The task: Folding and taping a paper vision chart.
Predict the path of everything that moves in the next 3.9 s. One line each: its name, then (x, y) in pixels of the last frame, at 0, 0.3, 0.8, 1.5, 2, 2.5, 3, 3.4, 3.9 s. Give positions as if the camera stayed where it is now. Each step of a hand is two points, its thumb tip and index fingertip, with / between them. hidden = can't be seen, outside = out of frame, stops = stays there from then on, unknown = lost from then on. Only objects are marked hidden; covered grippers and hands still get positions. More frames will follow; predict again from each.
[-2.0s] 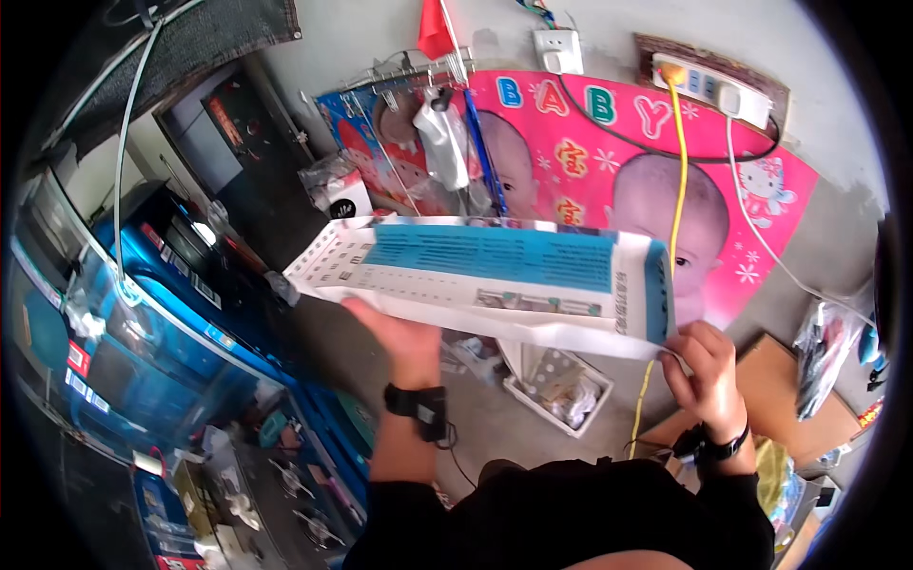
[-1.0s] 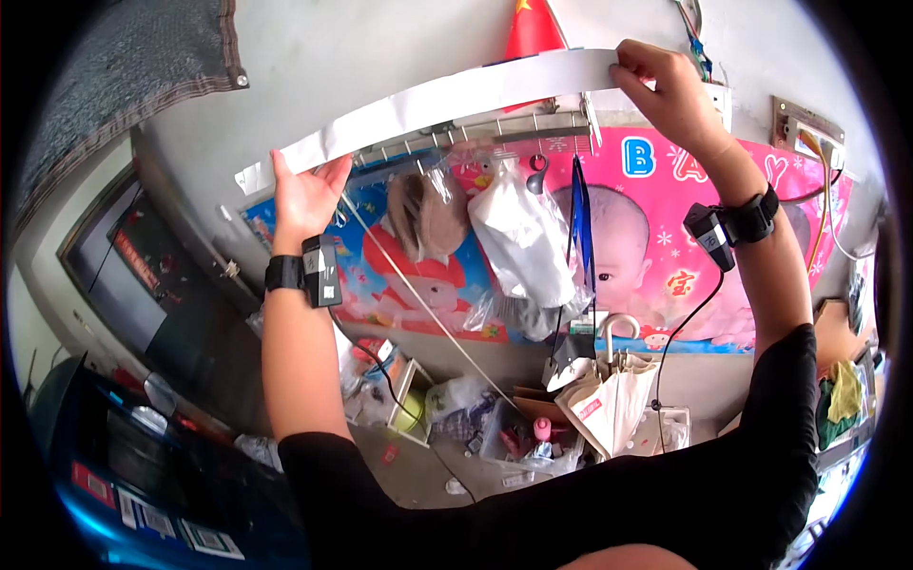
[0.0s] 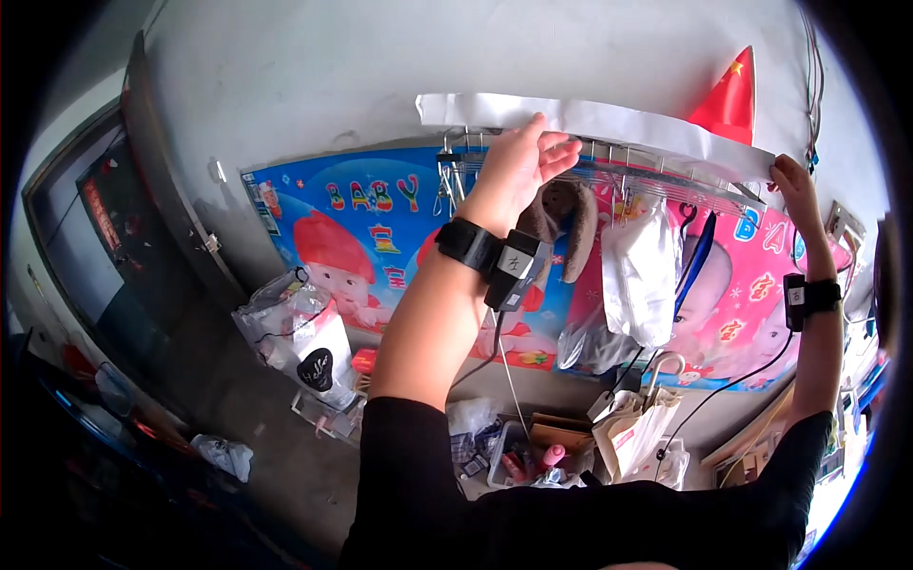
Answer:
folded paper vision chart: (621, 124) (613, 133) (617, 145) (610, 145) (607, 142) (605, 144) (626, 146) (633, 146) (625, 149)
left hand: (535, 109)/(546, 123) (464, 111)/(491, 133) (424, 109)/(429, 135) (441, 117)/(424, 104) (426, 118)/(433, 96) (422, 118)/(426, 98) (467, 137)/(464, 113) (458, 135)/(450, 121) (469, 133)/(461, 118)
right hand: (770, 162)/(771, 168) (771, 166)/(770, 172) (764, 160)/(762, 158) (758, 177)/(760, 179) (758, 170)/(761, 172) (762, 170)/(766, 172) (748, 162)/(751, 154) (750, 164)/(753, 170) (746, 174)/(747, 171)

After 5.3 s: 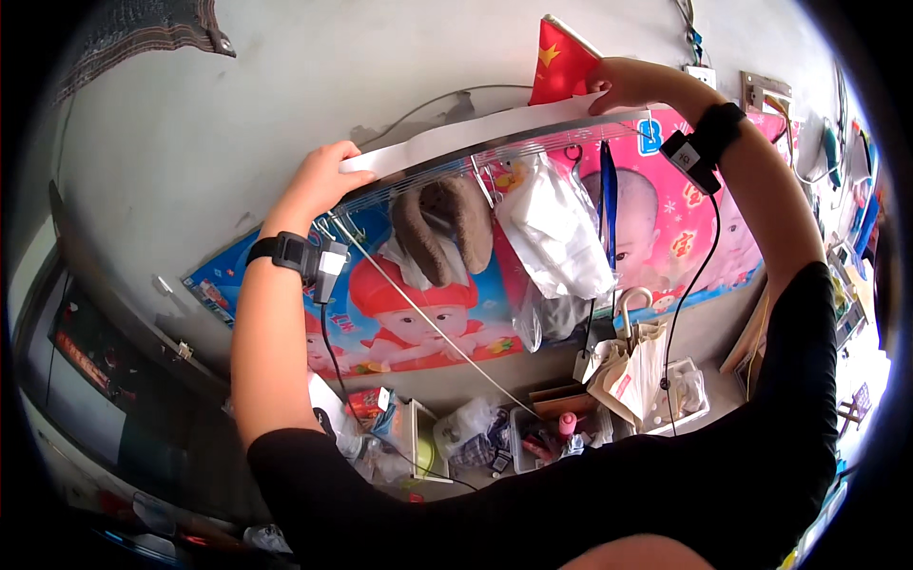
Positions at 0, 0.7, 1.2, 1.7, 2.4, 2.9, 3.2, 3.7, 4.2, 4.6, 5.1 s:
folded paper vision chart: (471, 134) (470, 137) (462, 140) (442, 147) (448, 154) (450, 153) (449, 152) (441, 154) (442, 154) (453, 151) (449, 152)
small red flag on a white stick: (564, 64) (564, 64) (564, 64) (564, 64) (564, 64) (564, 64) (564, 64) (564, 64) (564, 64) (564, 64) (612, 58)
left hand: (368, 171)/(354, 160) (402, 159)/(388, 159) (384, 164)/(375, 161) (342, 190)/(335, 181) (335, 192)/(335, 179) (334, 195)/(326, 190) (336, 192)/(328, 186) (333, 191)/(326, 189) (330, 196)/(326, 188) (346, 162)/(350, 148) (558, 167)/(565, 116)
right hand: (591, 111)/(593, 95) (554, 121)/(551, 100) (553, 125)/(553, 108) (476, 137)/(483, 123) (469, 146)/(477, 141) (473, 141)/(475, 136) (474, 144)/(477, 138) (487, 142)/(484, 127) (505, 133)/(495, 124) (550, 108)/(515, 104) (628, 93)/(642, 80)

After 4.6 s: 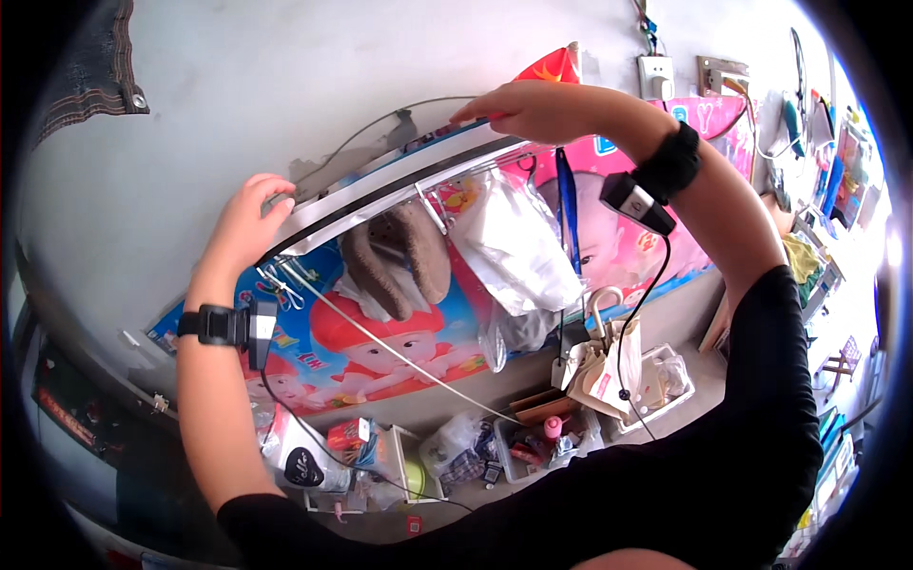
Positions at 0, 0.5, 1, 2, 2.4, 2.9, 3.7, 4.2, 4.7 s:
small red flag on a white stick: (553, 68) (556, 61) (530, 27) (476, 26) (482, 30) (474, 39) (488, 48) (480, 47) (488, 41)
left hand: (285, 202)/(288, 186) (510, 185)/(514, 126) (537, 107)/(521, 69) (478, 80)/(461, 43) (491, 85)/(481, 43) (489, 99)/(480, 55) (484, 111)/(476, 70) (485, 118)/(479, 75) (462, 131)/(456, 89)
right hand: (496, 119)/(458, 118) (581, 92)/(596, 76) (554, 61)/(555, 62) (533, 84)/(534, 89) (538, 85)/(528, 83) (537, 88)/(526, 83) (555, 86)/(550, 88) (531, 71)/(526, 76) (532, 79)/(536, 88)

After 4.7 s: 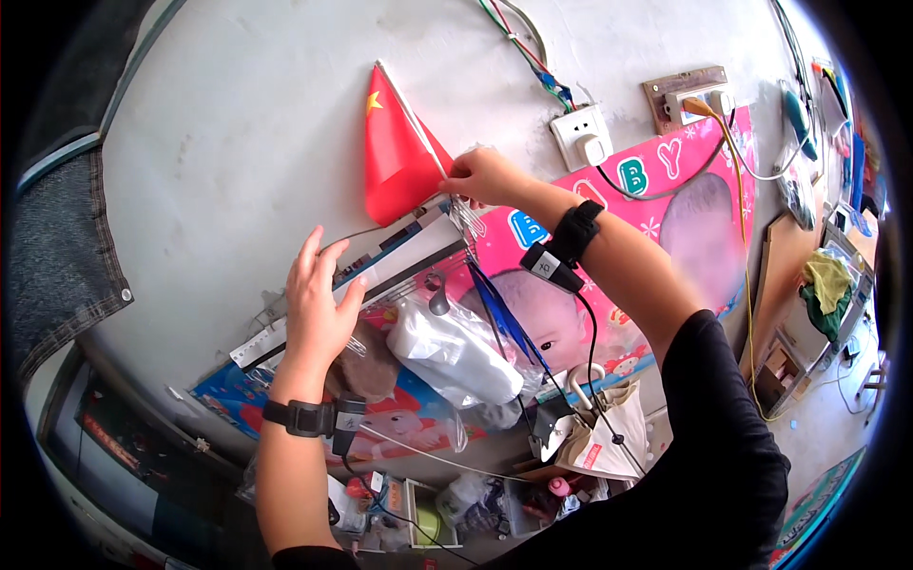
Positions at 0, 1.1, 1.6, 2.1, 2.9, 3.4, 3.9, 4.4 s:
folded paper vision chart: (374, 271) (377, 272) (403, 293) (384, 277) (381, 264) (375, 261) (401, 241) (393, 256)
left hand: (354, 276)/(341, 239) (270, 349)/(265, 330) (281, 338)/(288, 325) (262, 335)/(266, 319) (289, 376)/(274, 359) (293, 376)/(273, 362) (297, 375)/(270, 360) (303, 372)/(276, 353)
right hand: (441, 184)/(454, 188) (461, 220)/(452, 212) (486, 231)/(493, 229) (474, 221)/(484, 216) (284, 349)/(267, 339) (273, 347)/(260, 348) (274, 348)/(270, 337) (280, 328)/(287, 319)

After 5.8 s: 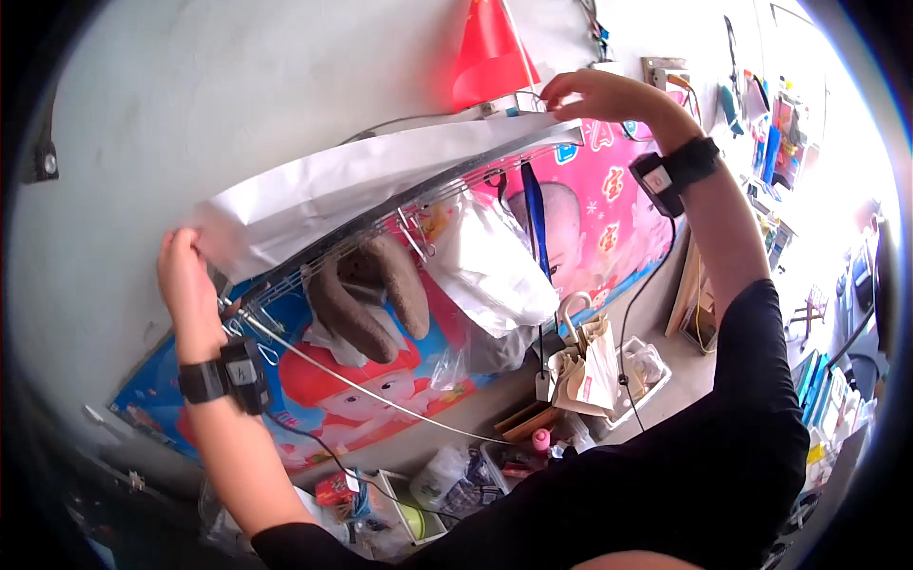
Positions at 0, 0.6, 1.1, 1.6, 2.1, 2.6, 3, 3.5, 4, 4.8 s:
folded paper vision chart: (364, 174) (346, 140) (345, 146) (323, 152) (342, 275) (389, 345) (504, 382) (591, 334) (607, 240) (567, 209)
left hand: (194, 224)/(195, 218) (164, 149)/(167, 137) (142, 172)/(143, 160) (67, 250)/(69, 246) (161, 445)/(155, 418) (199, 456)/(185, 420) (335, 486)/(300, 416) (551, 278)/(546, 264) (590, 201)/(570, 187) (578, 193)/(539, 178)
right hand: (556, 109)/(548, 102) (567, 107)/(558, 101) (532, 113)/(528, 111) (528, 79)/(513, 73) (568, 148)/(509, 159) (562, 222)/(537, 203) (547, 268)/(510, 249) (597, 278)/(576, 241) (600, 172)/(583, 170) (529, 159)/(532, 138)

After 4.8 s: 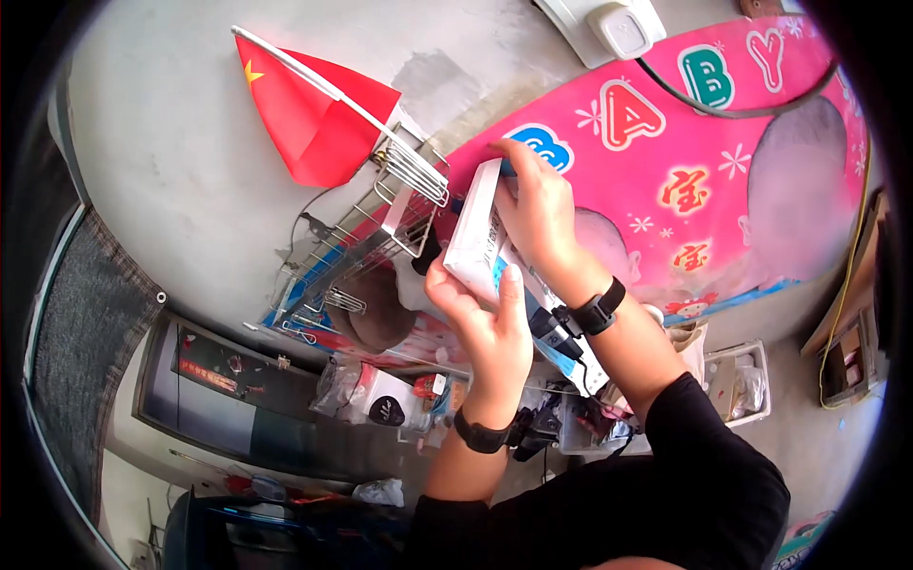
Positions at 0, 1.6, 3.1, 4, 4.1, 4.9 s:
folded paper vision chart: (511, 271) (489, 249) (486, 262) (483, 257) (482, 255) (519, 263)
left hand: (507, 263)/(445, 246) (506, 257)/(434, 248) (488, 257)/(423, 247) (490, 257)/(424, 251) (492, 257)/(423, 247) (517, 255)/(438, 240)
right hand: (498, 175)/(498, 142) (480, 189)/(476, 172) (474, 180)/(460, 152) (478, 181)/(460, 153) (478, 182)/(460, 154) (498, 161)/(478, 137)

